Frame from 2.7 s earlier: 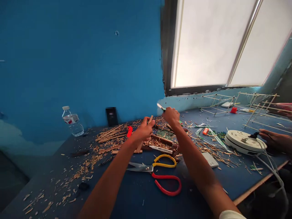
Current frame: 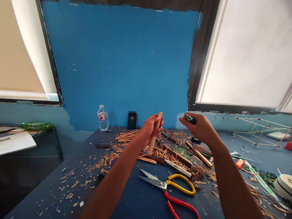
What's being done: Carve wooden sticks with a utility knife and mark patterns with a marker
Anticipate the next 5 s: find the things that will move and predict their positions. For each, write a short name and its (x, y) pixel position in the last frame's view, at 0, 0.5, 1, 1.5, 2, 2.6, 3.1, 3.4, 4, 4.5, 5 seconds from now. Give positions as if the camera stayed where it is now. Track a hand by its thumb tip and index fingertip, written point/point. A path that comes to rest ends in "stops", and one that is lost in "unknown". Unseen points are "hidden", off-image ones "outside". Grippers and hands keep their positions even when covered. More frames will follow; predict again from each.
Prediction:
wooden stick with black markings: (155, 133) (166, 133) (163, 131) (159, 137) (187, 168) (134, 171) (131, 176) (134, 140) (133, 135) (126, 132) (138, 155)
green and black utility knife: (190, 119) (183, 125) (174, 122) (166, 127) (189, 120) (193, 150) (177, 166) (171, 145) (169, 153) (189, 136) (171, 139)
left hand: (162, 114)/(165, 117) (179, 126)/(181, 114) (173, 119)/(171, 122) (169, 122)/(166, 121) (200, 168)/(188, 163) (141, 149)/(145, 153) (143, 151)/(140, 155) (153, 132)/(151, 125) (153, 130)/(152, 130) (145, 124)/(140, 127) (156, 143)/(152, 138)
right hand: (179, 118)/(188, 125) (178, 127)/(183, 129) (172, 123)/(175, 125) (166, 128)/(170, 127) (178, 116)/(180, 116) (182, 137)/(177, 130) (165, 156)/(161, 138) (161, 142)/(159, 144) (158, 148)/(157, 151) (180, 126)/(177, 129) (167, 141)/(174, 143)

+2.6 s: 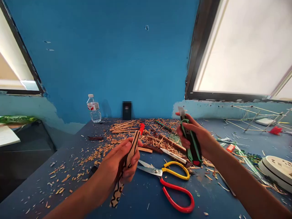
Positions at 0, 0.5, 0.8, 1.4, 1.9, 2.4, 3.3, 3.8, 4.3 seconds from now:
wooden stick with black markings: (126, 166) (121, 173) (123, 133) (119, 128) (113, 124) (128, 150) (138, 138) (140, 129) (149, 136)
green and black utility knife: (190, 139) (174, 158) (168, 137) (166, 147) (191, 126) (168, 130) (152, 121) (160, 100) (171, 118)
left hand: (134, 141)/(139, 145) (135, 144)/(132, 149) (147, 122)/(145, 114) (146, 119)/(144, 119) (137, 114)/(131, 117) (150, 135)/(146, 129) (152, 117)/(148, 128) (156, 114)/(156, 117) (170, 124)/(161, 124)
right hand: (179, 126)/(174, 119) (161, 148)/(157, 128) (156, 134)/(155, 135) (153, 142)/(152, 145) (181, 113)/(177, 118) (164, 132)/(171, 134) (156, 119)/(157, 120) (157, 105)/(161, 104) (168, 118)/(174, 120)

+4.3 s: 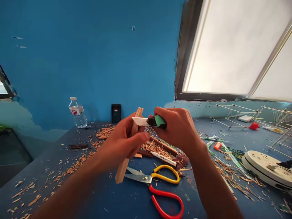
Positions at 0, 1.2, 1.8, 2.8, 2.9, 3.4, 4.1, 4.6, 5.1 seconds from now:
wooden stick with black markings: (130, 145) (130, 128) (110, 177) (116, 213) (116, 205) (123, 173) (132, 130) (130, 128) (130, 134)
green and black utility knife: (156, 122) (138, 113) (159, 131) (154, 178) (150, 178) (137, 170) (141, 120) (154, 99) (159, 118)
left hand: (153, 130)/(144, 129) (138, 109)/(138, 111) (128, 147)/(129, 155) (123, 205)/(124, 208) (122, 206)/(124, 205) (132, 179)/(128, 181) (140, 122)/(138, 123) (137, 117)/(139, 122) (136, 117)/(141, 127)
right hand: (154, 122)/(160, 124) (138, 114)/(142, 114) (146, 128)/(148, 132) (149, 171)/(145, 171) (147, 178)/(144, 178) (133, 176)/(137, 173) (139, 125)/(143, 120) (148, 100)/(151, 99) (160, 106)/(165, 126)

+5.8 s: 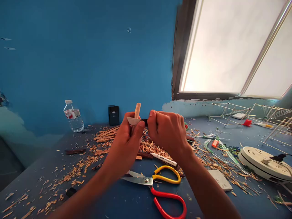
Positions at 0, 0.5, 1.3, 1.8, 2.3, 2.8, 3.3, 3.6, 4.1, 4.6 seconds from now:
wooden stick with black markings: (134, 130) (143, 164) (129, 149) (135, 136) (158, 168) (142, 158) (135, 143) (128, 134) (134, 134) (133, 135)
green and black utility knife: (147, 122) (161, 109) (153, 127) (147, 121) (184, 110) (171, 118) (162, 120) (156, 121) (152, 126) (144, 126)
left hand: (145, 120)/(142, 124) (161, 135)/(156, 141) (150, 129)/(146, 129) (151, 130)/(149, 133) (173, 153)/(169, 156) (148, 136)/(150, 144) (133, 129)/(137, 131) (133, 122)/(137, 120) (145, 128)/(146, 118) (148, 123)/(139, 130)
right hand: (151, 114)/(155, 128) (162, 107)/(164, 115) (154, 114)/(168, 132) (156, 110)/(158, 122) (179, 107)/(181, 112) (167, 111)/(173, 121) unknown

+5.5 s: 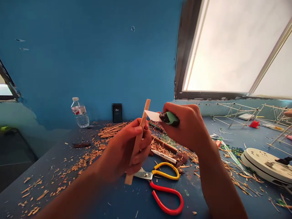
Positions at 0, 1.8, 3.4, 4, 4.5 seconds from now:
wooden stick with black markings: (138, 141) (137, 143) (144, 135) (136, 131) hidden
green and black utility knife: (169, 118) hidden (153, 105) (151, 122) (143, 111)
left hand: (145, 127)/(146, 134) (142, 122)/(152, 130) (150, 124)/(148, 125) (152, 128)/(144, 130) unknown

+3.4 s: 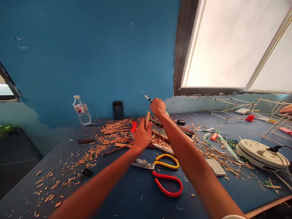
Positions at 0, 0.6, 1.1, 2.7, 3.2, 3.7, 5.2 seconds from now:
wooden stick with black markings: (145, 130) (139, 124) hidden (142, 129) (146, 141) (141, 125) (155, 114)
green and black utility knife: (153, 102) (152, 117) (143, 108) (172, 113) (167, 135) (169, 140) (173, 101)
right hand: (148, 107)/(152, 105) (148, 120)/(153, 120) (141, 110)/(145, 110) (160, 109)/(161, 113) (159, 130)/(160, 137) (160, 135)/(159, 141) (163, 97)/(157, 101)

